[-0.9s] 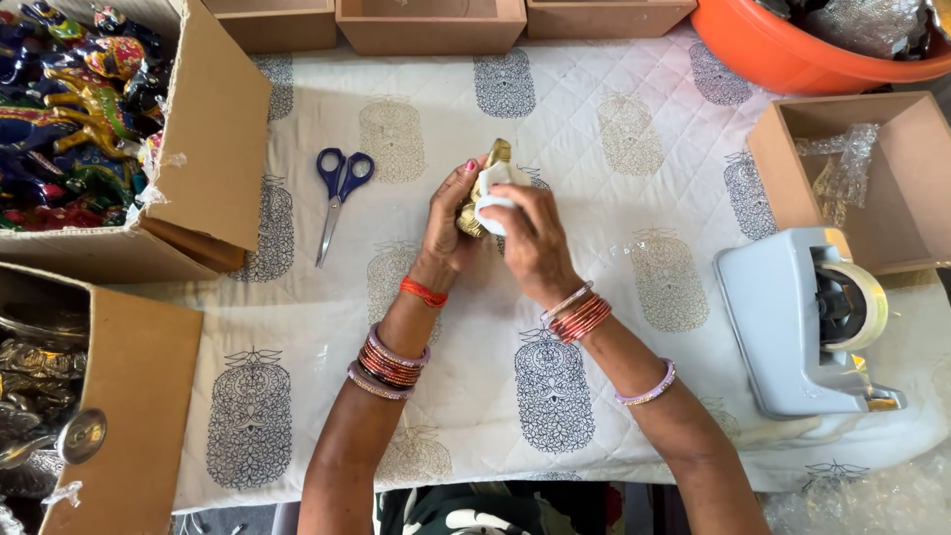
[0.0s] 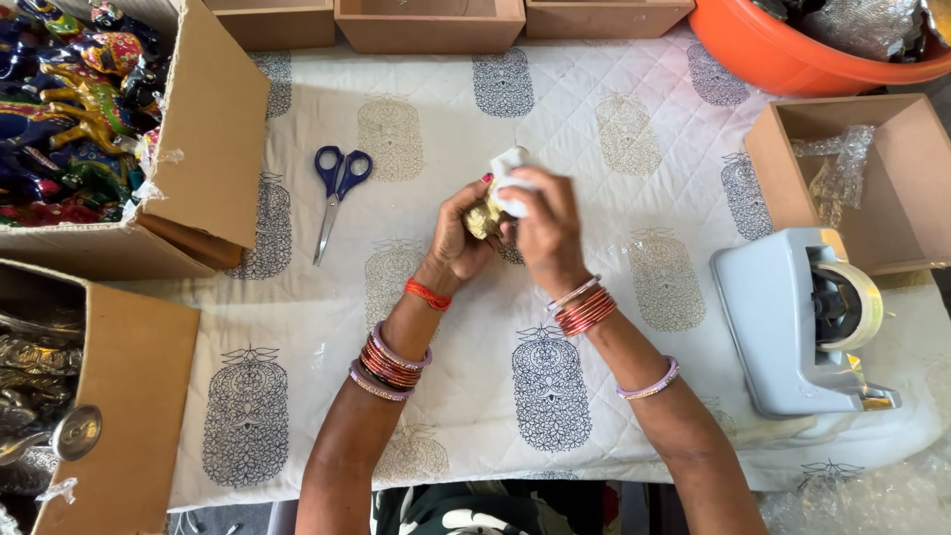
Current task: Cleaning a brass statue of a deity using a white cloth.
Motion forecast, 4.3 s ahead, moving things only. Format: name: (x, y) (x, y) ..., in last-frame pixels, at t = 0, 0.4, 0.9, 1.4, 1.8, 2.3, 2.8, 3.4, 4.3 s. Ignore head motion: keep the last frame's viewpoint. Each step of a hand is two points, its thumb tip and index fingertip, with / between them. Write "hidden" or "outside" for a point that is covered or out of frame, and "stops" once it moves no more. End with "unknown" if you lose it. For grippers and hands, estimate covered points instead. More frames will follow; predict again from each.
brass deity statue: (487, 208) (486, 179) (482, 175) (471, 170) (483, 171) (495, 182) (464, 169) (494, 188) (480, 189)
white cloth: (510, 180) (513, 198) (498, 201) (495, 194) (487, 202) (523, 190) (508, 209) (517, 218) (510, 189)
left hand: (482, 182)/(502, 185) (465, 168)/(488, 170) (471, 173)/(492, 167) (457, 164)/(483, 154) (462, 163)/(495, 163) (477, 166)/(505, 167) (436, 155)/(469, 135) (483, 174)/(498, 161) (447, 155)/(498, 166)
right hand: (513, 201)/(503, 188) (511, 199)/(512, 173) (501, 203)/(504, 177) (509, 204)/(498, 191) (510, 206)/(489, 192) (533, 189)/(522, 173) (530, 195)/(526, 179) (530, 187)/(517, 181) (523, 189)/(512, 172)

